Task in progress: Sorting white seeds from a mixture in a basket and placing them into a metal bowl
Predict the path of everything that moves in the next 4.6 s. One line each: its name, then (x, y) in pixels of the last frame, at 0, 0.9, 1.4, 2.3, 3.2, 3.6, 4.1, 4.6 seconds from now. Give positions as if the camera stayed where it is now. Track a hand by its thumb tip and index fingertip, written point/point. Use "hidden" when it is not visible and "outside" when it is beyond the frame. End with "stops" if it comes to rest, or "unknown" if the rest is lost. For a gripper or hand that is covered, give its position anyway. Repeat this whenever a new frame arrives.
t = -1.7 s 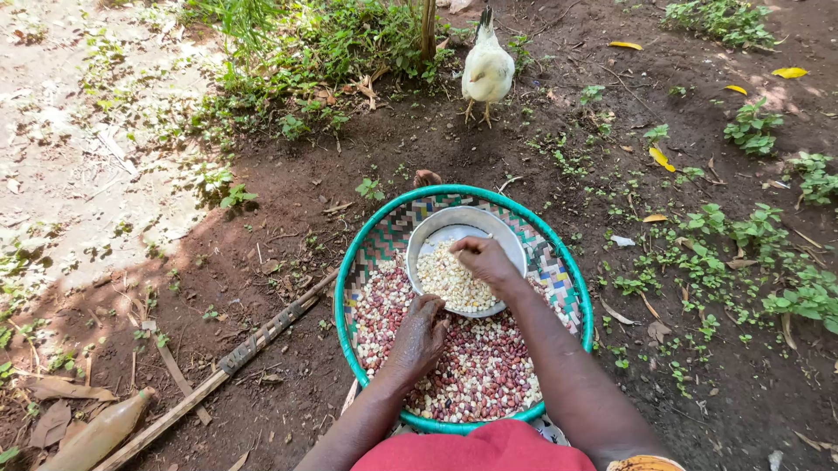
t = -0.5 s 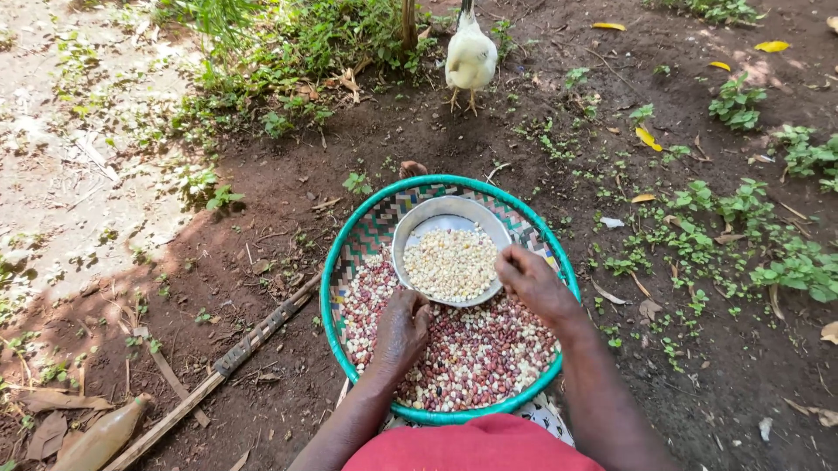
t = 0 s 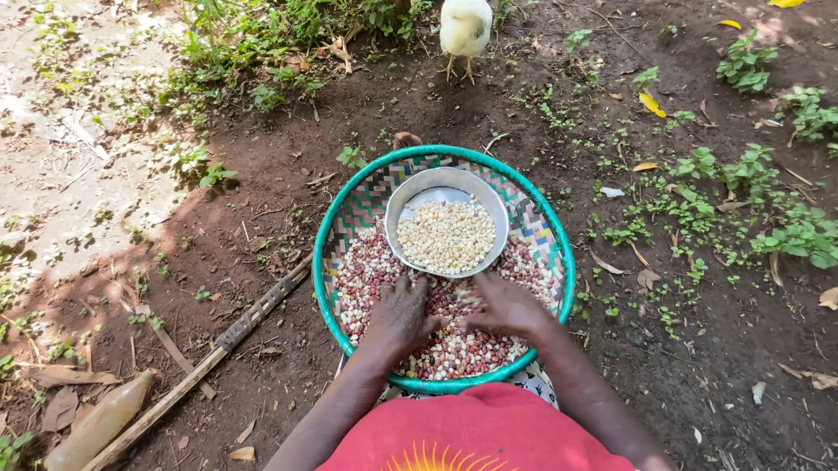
left hand: (446, 321)/(423, 283) (424, 304)/(435, 295) (433, 310)/(437, 300) (431, 331)/(437, 322) (423, 312)/(435, 316) (432, 334)/(435, 328) (430, 319)/(431, 317) (431, 324)/(430, 321)
right hand: (459, 322)/(473, 289) (487, 297)/(475, 291) (460, 308)/(453, 298) (450, 329)/(451, 325) (449, 318)/(443, 317) (446, 326)/(448, 322) (443, 320)/(445, 322) (439, 336)/(437, 328)

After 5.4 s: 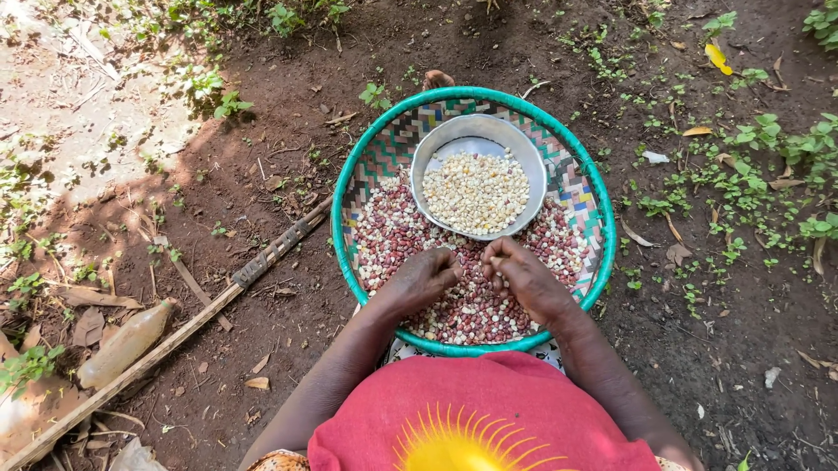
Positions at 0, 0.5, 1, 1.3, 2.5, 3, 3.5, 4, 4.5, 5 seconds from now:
left hand: (459, 272)/(454, 281) (455, 271)/(459, 250) (440, 245)/(447, 251) (442, 250)/(442, 253) (453, 267)/(447, 271) (455, 274)/(456, 271) (458, 276)/(454, 272) (463, 300)/(462, 295) (467, 298)/(461, 299) (452, 265)/(458, 265)
right hand: (493, 260)/(483, 261) (470, 291)/(472, 286) (503, 258)/(493, 254) (468, 268)/(461, 264) (464, 276)/(457, 273) (478, 260)/(474, 265) (468, 304)/(467, 302) (484, 266)/(480, 269) (474, 276)/(462, 266) (474, 275)/(471, 276)

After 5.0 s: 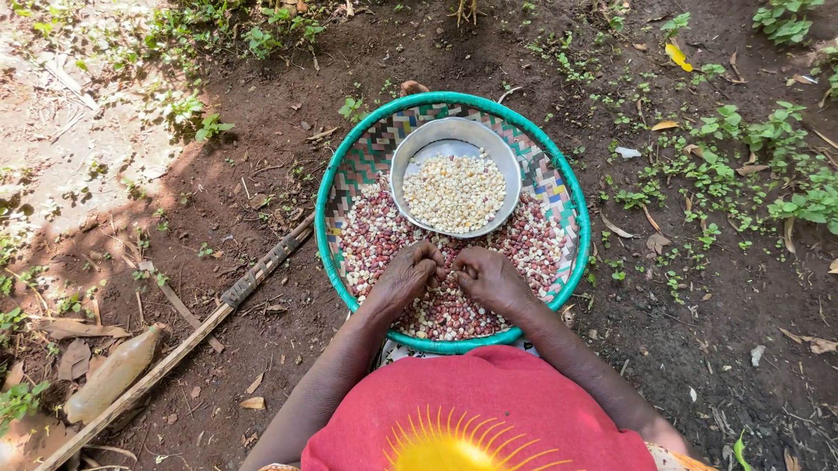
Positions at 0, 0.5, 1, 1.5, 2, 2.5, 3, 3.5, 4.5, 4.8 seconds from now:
handful of white seeds: hidden hidden hidden hidden (440, 272) (408, 268) hidden hidden (418, 278) hidden
left hand: (437, 264)/(444, 264) (452, 294)/(451, 290) (447, 290)/(443, 289) (444, 264)/(449, 262) (429, 230)/(454, 257) (410, 224)/(422, 241) (427, 235)/(433, 258) (456, 296)/(452, 290) (430, 247)/(436, 264) (447, 270)/(442, 281)
right hand: (459, 272)/(457, 273) (502, 230)/(489, 236) (460, 287)/(456, 280) (463, 280)/(458, 280) (462, 251)/(434, 241) (425, 326)/(432, 283) (496, 258)/(477, 253) (486, 281)/(483, 280) (461, 297)/(457, 292) (481, 272)/(480, 269)

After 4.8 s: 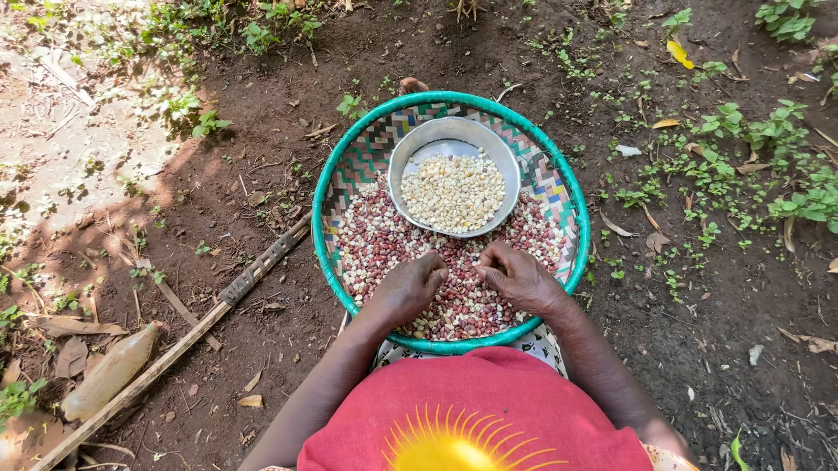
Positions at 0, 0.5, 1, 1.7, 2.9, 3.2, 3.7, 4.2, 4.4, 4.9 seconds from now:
left hand: (447, 270)/(442, 280) (441, 299)/(437, 293) (444, 268)/(447, 280) (431, 288)/(427, 285) (430, 286)/(431, 281) (434, 303)/(433, 296) (436, 291)/(437, 288) (412, 265)/(421, 273) (430, 270)/(429, 287) (423, 313)/(420, 314)
right hand: (481, 271)/(480, 269) (470, 284)/(470, 286) (465, 304)/(471, 299) (473, 268)/(463, 266) (463, 270)/(458, 270) (460, 293)/(458, 295) (455, 310)/(458, 306) (457, 300)/(452, 299) (457, 303)/(458, 300) (461, 289)/(447, 288)

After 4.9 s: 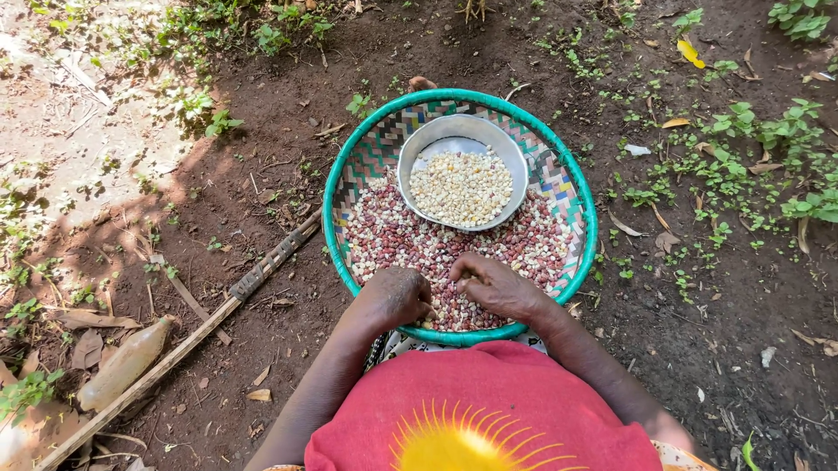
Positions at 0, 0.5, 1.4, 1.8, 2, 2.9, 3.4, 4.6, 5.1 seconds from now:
handful of white seeds: hidden hidden hidden (435, 276) (437, 263) (425, 245) hidden hidden (443, 268)
left hand: (428, 309)/(426, 310) (430, 309)/(423, 309) (436, 305)/(433, 305) (461, 281)/(456, 289) (476, 238)/(472, 248) (424, 201)/(442, 221) (431, 212)/(443, 230) (472, 275)/(470, 272) (463, 237)/(469, 257)
right hand: (466, 285)/(452, 284) (442, 305)/(441, 300) (472, 294)/(472, 300) (494, 274)/(493, 274) (491, 285)/(493, 280) (481, 269)/(507, 249) (504, 275)/(479, 267) (482, 271)/(479, 269) (485, 263)/(480, 259)

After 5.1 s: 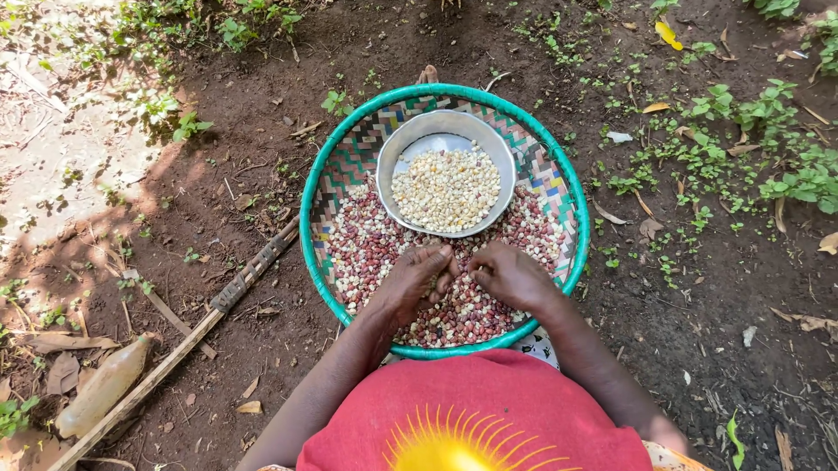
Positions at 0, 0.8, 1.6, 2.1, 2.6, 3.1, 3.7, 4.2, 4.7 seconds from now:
handful of white seeds: (431, 281) hidden hidden hidden hidden (433, 280) (431, 277) (437, 282) (414, 271)
left hand: (451, 248)/(457, 269) (457, 268)/(458, 272) (454, 249)/(459, 269) (458, 251)/(462, 268) (458, 253)/(460, 266) (444, 241)/(455, 260) (436, 236)/(454, 258) (441, 239)/(465, 266) (418, 230)/(433, 245)
right hand: (474, 272)/(469, 267) (503, 238)/(491, 233) (477, 263)/(479, 262) (486, 247)/(479, 247) (474, 266)/(475, 266) (503, 233)/(496, 235) (479, 259)/(481, 264) (473, 243)/(461, 238) (472, 299)/(468, 290)

